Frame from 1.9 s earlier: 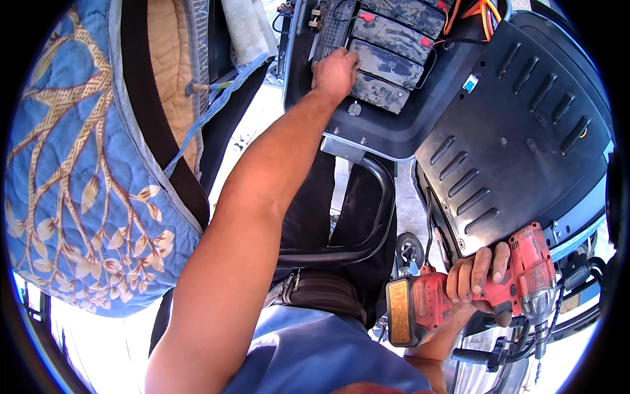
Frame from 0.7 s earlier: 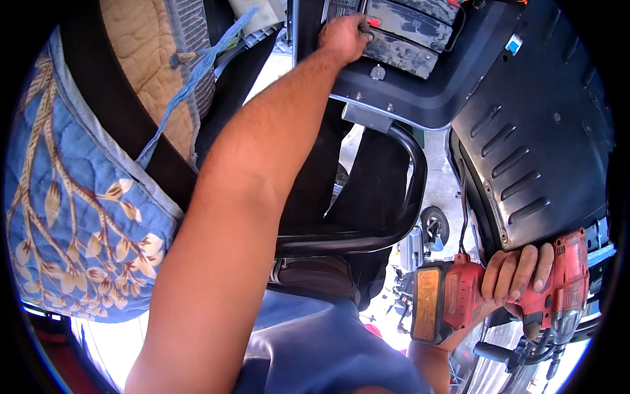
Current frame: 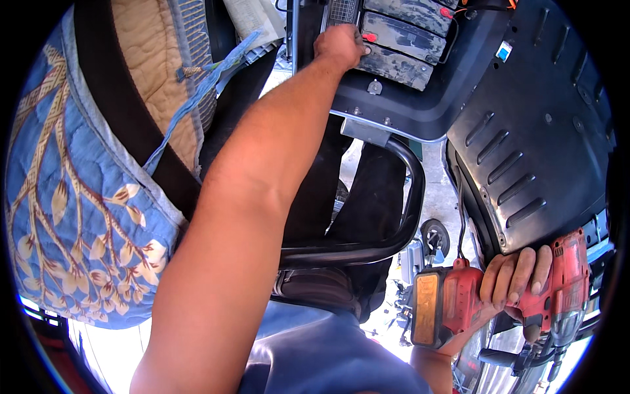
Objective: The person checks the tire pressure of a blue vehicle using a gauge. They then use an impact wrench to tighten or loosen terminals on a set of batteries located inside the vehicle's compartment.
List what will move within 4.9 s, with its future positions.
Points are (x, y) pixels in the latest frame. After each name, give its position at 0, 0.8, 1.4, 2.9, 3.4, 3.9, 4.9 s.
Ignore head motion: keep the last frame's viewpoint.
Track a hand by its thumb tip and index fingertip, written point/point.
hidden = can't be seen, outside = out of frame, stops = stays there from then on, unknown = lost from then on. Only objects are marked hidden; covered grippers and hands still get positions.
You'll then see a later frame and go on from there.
red cordless impact wrench: (522, 295) (519, 294) (519, 292) (526, 295) (525, 295) (525, 294) (480, 290)
left hand: (368, 52)/(354, 44) (375, 62)/(352, 45) (394, 46)/(376, 45) (471, 19)/(471, 7) (463, 19)/(459, 14) (473, 47)/(471, 65) (447, 35)/(461, 10)
right hand: (516, 344)/(536, 284) (512, 343)/(535, 286) (514, 344)/(533, 286) (525, 338)/(533, 283) (527, 333)/(534, 276) (530, 333)/(536, 274) (507, 307)/(501, 246)

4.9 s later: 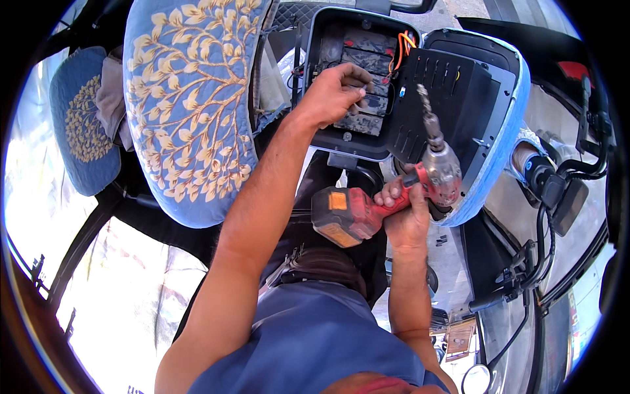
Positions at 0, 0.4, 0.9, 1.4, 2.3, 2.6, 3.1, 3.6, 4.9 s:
red cordless impact wrench: (406, 189) (449, 179) (420, 153) (361, 84) (393, 115) (394, 110) (392, 118) (393, 111) (396, 114)
small metal bolt: (362, 91) (360, 67) (357, 60) hidden hidden hidden hidden hidden hidden
left hand: (361, 94)/(367, 82) (360, 69)/(363, 60) (353, 60)/(356, 52) (334, 75)/(334, 66) (383, 126)/(386, 132) (384, 127)/(382, 128) (382, 129)/(381, 129) (382, 128)/(380, 128) (385, 130)/(392, 135)
right hand: (423, 187)/(408, 167) (447, 170)/(440, 152) (408, 138)/(411, 132) (381, 87)/(368, 71) (385, 123)/(388, 119) (387, 119)/(390, 116) (385, 130)/(388, 128) stops

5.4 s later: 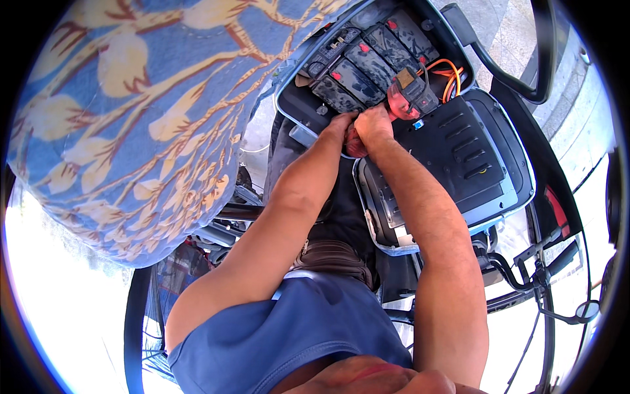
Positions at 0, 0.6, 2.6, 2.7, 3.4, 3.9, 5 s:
red cordless impact wrench: (384, 119) (383, 117) (377, 102) (376, 101) (452, 184) (344, 286) (276, 169)
left hand: (357, 115)/(363, 123) (359, 113)/(365, 120) (361, 108)/(367, 115) (360, 107)/(366, 114) (446, 81)/(450, 101) (368, 105)/(368, 99) (369, 87)/(372, 78)
right hand: (366, 126)/(368, 125) (365, 127)/(367, 126) (362, 123)/(365, 122) (361, 122)/(364, 121) (447, 233)/(467, 212) (331, 285)/(357, 277) (271, 171)/(284, 166)

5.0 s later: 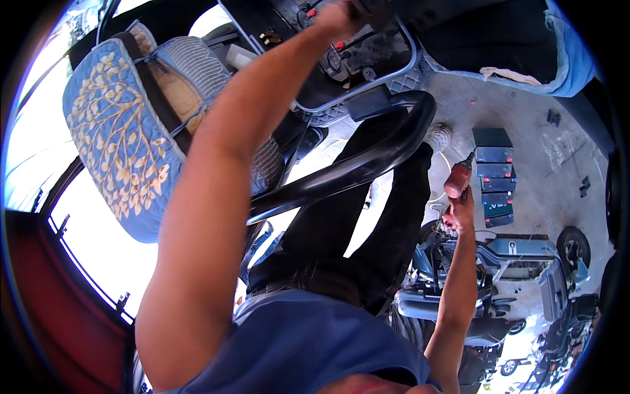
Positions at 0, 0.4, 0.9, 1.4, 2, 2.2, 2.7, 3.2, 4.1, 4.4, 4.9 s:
red cordless impact wrench: (457, 192) (494, 178) (499, 173) (493, 170) (495, 161) stops
long black metal battery hold-down bar: hidden hidden hidden hidden (288, 39) (290, 39) (287, 46) (281, 62) (337, 9) (346, 7) outside
left hand: (366, 18)/(359, 13) (261, 16)/(256, 9) (229, 6)/(215, 8) (265, 45)/(277, 49) (298, 48)/(294, 53) (295, 48)/(293, 51) (236, 53)/(229, 58) (267, 28)/(270, 29) outside outside outside
right hand: (448, 197)/(460, 180) (488, 175)/(502, 173) (494, 170)/(510, 175) (478, 185)/(495, 169) (394, 140)/(407, 111) (387, 143)/(398, 114) (374, 152)/(371, 115) (273, 112)/(298, 93) (364, 49)/(374, 40) (371, 37)/(382, 30) (371, 29)/(384, 25)

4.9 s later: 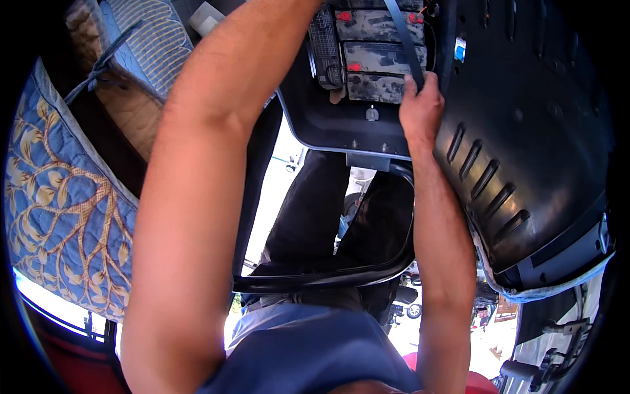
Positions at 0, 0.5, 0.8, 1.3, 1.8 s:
long black metal battery hold-down bar: (402, 28) (397, 33) (403, 31) (390, 36) (388, 93)
right hand: (404, 76)/(416, 74) (403, 85)/(411, 86) (400, 85)/(409, 86) (387, 94)/(395, 85) (410, 184)/(424, 157)

